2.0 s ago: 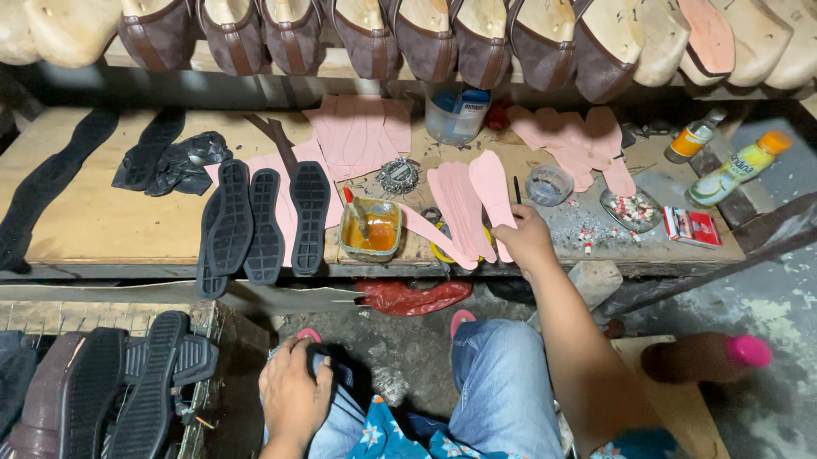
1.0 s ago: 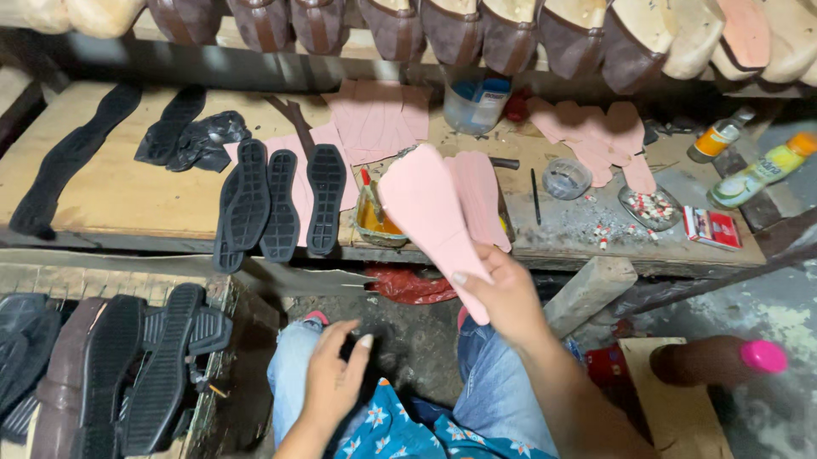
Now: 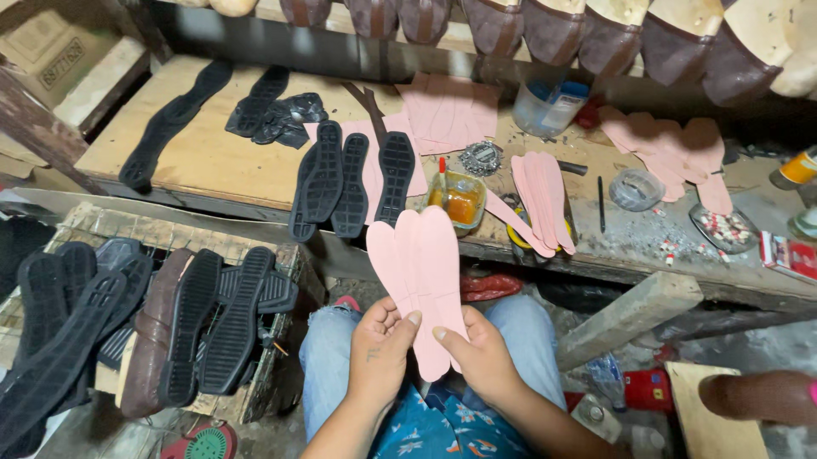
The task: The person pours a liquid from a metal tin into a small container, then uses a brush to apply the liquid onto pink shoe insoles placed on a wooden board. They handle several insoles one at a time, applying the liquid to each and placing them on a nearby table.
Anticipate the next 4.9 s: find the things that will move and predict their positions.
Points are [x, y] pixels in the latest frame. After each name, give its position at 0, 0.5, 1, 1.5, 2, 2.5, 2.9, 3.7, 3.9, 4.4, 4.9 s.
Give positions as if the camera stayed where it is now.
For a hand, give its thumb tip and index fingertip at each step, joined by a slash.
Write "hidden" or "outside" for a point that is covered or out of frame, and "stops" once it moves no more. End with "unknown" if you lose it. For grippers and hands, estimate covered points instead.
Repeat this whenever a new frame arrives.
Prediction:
small stack of pink insoles: [421, 280] [437, 298] [441, 305] [456, 284] [581, 370] [576, 386] [551, 357] [532, 342] [518, 328] [452, 314] [396, 318]
brown bottle with pink cap: [766, 398] [766, 398] [766, 398] [773, 418] outside hidden hidden outside stops
wooden board: [712, 421] [712, 421] [712, 421] [712, 421] [712, 421] [712, 421] [712, 421] outside outside outside [474, 368]
left hand: [415, 316]/[416, 301] [436, 319]/[441, 300] [429, 318]/[437, 326] [443, 301]/[452, 298] [549, 378]/[552, 386] [540, 395]/[543, 397] [521, 366]/[525, 368] [505, 354]/[509, 359] [498, 345]/[502, 345] [433, 331]/[444, 330] [374, 346]/[363, 308]
right hand: [438, 333]/[434, 317] [446, 382]/[462, 311] [720, 334]/[772, 322] [790, 426]/[816, 414] outside outside outside outside outside outside [491, 396]/[486, 376]

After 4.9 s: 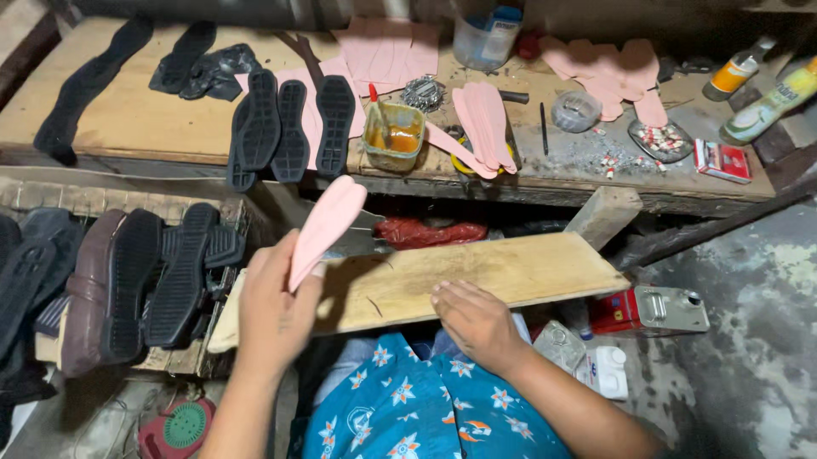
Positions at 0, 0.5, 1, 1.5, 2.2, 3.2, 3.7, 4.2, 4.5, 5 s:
small stack of pink insoles: [324, 229] [413, 265] [414, 266] [406, 270] stops
small square glue container: [394, 135] [394, 135] [394, 135] [393, 142] [478, 222] [523, 242] [522, 242] [515, 238] stops
brush with red-tipped handle: [379, 112] [379, 112] [379, 112] [377, 103] [475, 196] [531, 255] [531, 260] [535, 228] [552, 225] [577, 239]
left hand: [314, 271]/[299, 235] [405, 292]/[398, 257] [406, 294]/[399, 276] [408, 249]/[373, 209] [487, 258]/[444, 197] [522, 279]/[492, 220] [523, 279]/[490, 222] [523, 280]/[487, 216] [532, 279]/[487, 215] [529, 277]/[485, 221]
right hand: [444, 317]/[437, 297] [442, 293]/[446, 271] [437, 212]/[439, 199] [368, 118]/[385, 84] [474, 210]/[480, 189] [528, 261]/[535, 253] [530, 267]/[537, 256] [533, 233]/[542, 228] [546, 233]/[558, 228] [572, 240]/[580, 228]

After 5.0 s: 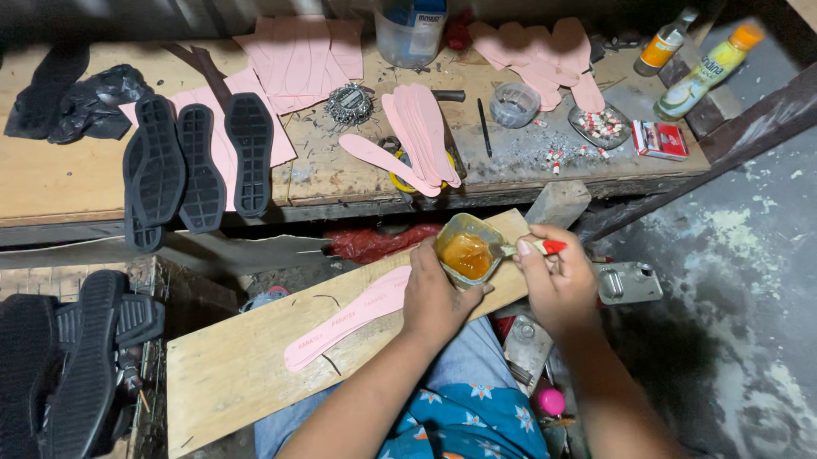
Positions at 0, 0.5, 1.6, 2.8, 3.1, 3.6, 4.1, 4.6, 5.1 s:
small stack of pink insoles: [355, 315] [355, 315] [365, 317] [340, 334] [333, 337] [336, 333] [348, 325] stops
pink insole: hidden hidden [365, 313] [339, 333] [330, 336] [333, 333] [347, 321] stops
brush with red-tipped handle: [530, 249] [529, 250] [522, 269] [382, 292] [344, 324] [365, 316] [325, 329] [336, 318] [337, 345]
left hand: [487, 290]/[434, 237] [463, 296]/[422, 232] [368, 336]/[352, 315] [323, 363]/[322, 341] [311, 379]/[295, 361] [315, 373]/[302, 355] [292, 377]/[282, 354] [260, 376]/[263, 351] [268, 377]/[277, 351]
right hand: [525, 249]/[531, 235] [541, 238]/[542, 237] [549, 252]/[528, 255] [374, 295]/[383, 283] [336, 326]/[344, 313] [357, 313]/[366, 305] [315, 334]/[325, 320] [328, 329]/[330, 317] [338, 357]/[331, 343]

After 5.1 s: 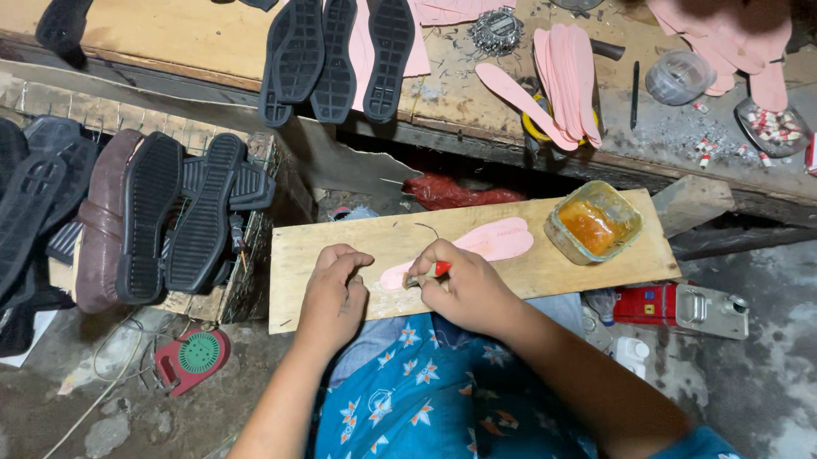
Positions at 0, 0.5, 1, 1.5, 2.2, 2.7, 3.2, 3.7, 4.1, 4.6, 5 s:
small stack of pink insoles: [460, 251] [457, 255] [446, 258] [439, 262] [442, 260] [438, 257] [435, 261] stops
pink insole: [460, 247] [457, 253] [446, 253] [437, 258] stops
brush with red-tipped handle: [428, 273] [430, 261] [523, 225] [471, 233] [493, 255] [510, 244] [488, 245] [523, 227] [447, 242] [530, 236] [532, 247]
left hand: [355, 282]/[368, 261] [385, 289]/[380, 262] [389, 293]/[378, 274] [374, 297]/[364, 277] stops
right hand: [428, 284]/[425, 269] [434, 270]/[432, 255] [504, 227]/[515, 208] [458, 236]/[468, 231] [478, 256]/[487, 251] [493, 242]/[505, 236] [474, 246]/[485, 241] [504, 229]/[515, 223] [439, 244]/[448, 236] [506, 235]/[520, 231] [507, 242]/[517, 238]

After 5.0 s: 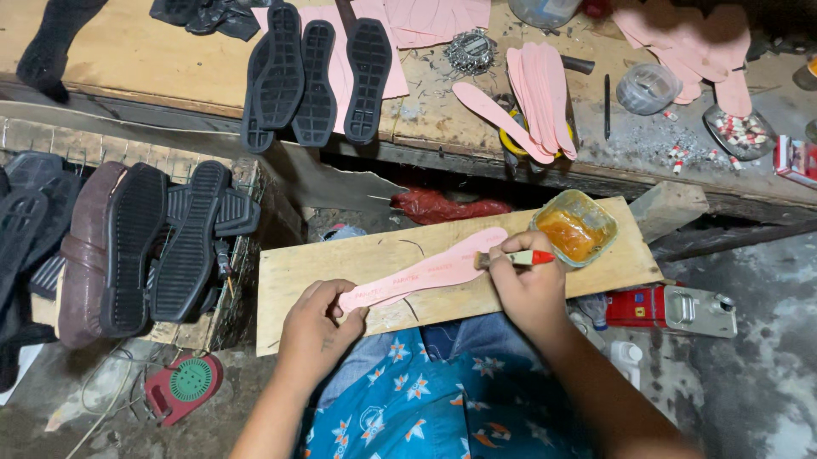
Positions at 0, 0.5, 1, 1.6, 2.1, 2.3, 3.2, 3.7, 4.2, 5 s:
small stack of pink insoles: [425, 279] [444, 267] [444, 267] [444, 267] [447, 266] [437, 271] [428, 275] [429, 270] [442, 266] [442, 266]
pink insole: [425, 273] [422, 277] [258, 84] [274, 86] stops
brush with red-tipped handle: [514, 259] [517, 263] [569, 256] [587, 223] [571, 264] [482, 264] [453, 260] [435, 261] [413, 268] [412, 277]
left hand: [363, 314]/[351, 292] [360, 314]/[349, 293] [258, 135]/[240, 139] [357, 221]/[343, 215] [397, 309]/[388, 285] [398, 308]/[391, 285] [390, 309]/[383, 288] [390, 309]/[383, 287] [374, 310]/[366, 286] [363, 311]/[362, 281]
right hand: [490, 255]/[500, 251] [501, 259]/[507, 253] [562, 257]/[560, 242] [572, 229]/[592, 218] [560, 265]/[558, 255] [476, 275]/[474, 262] [442, 270]/[446, 263] [421, 262]/[436, 263] [399, 268]/[413, 267] [400, 275]/[413, 275]

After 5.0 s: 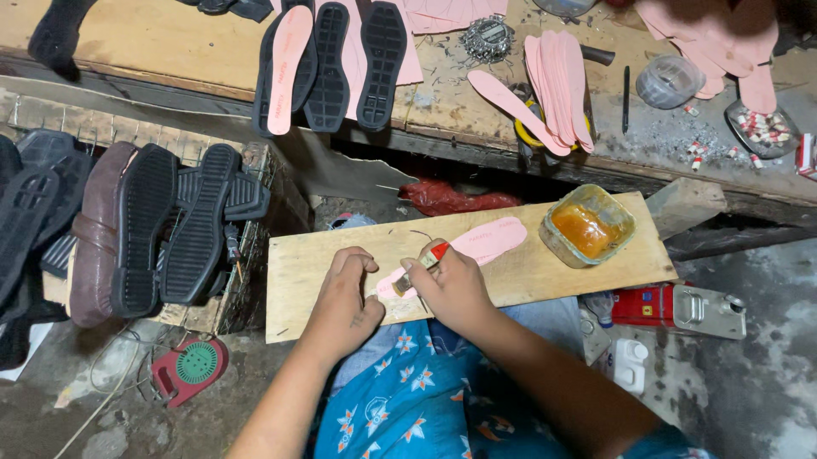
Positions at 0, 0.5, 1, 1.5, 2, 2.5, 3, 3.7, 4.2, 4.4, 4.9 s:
small stack of pink insoles: [453, 258] [452, 260] [450, 262] [440, 260] [441, 255] [441, 255] [441, 255] [434, 259] [429, 266] [433, 265] [439, 265]
brush with red-tipped handle: [421, 268] [443, 269] [477, 247] [450, 257] [417, 268] [414, 263] [410, 263] [532, 217] [443, 253] [488, 237] [600, 212]
left hand: [371, 300]/[372, 270] [414, 312]/[403, 269] [419, 310]/[407, 276] [390, 301]/[385, 266] [358, 290]/[360, 262] [425, 352]/[433, 307] [428, 359]/[436, 327] [384, 301]/[375, 277] [377, 304]/[372, 281] stops
right hand: [409, 265]/[422, 266] [432, 265]/[439, 270] [465, 241]/[474, 246] [439, 253]/[447, 253] [407, 265]/[411, 269] [403, 271]/[408, 262] [399, 270]/[403, 258] [520, 217]/[525, 209] [436, 260]/[440, 249] [475, 241]/[484, 235] [583, 212]/[612, 211]

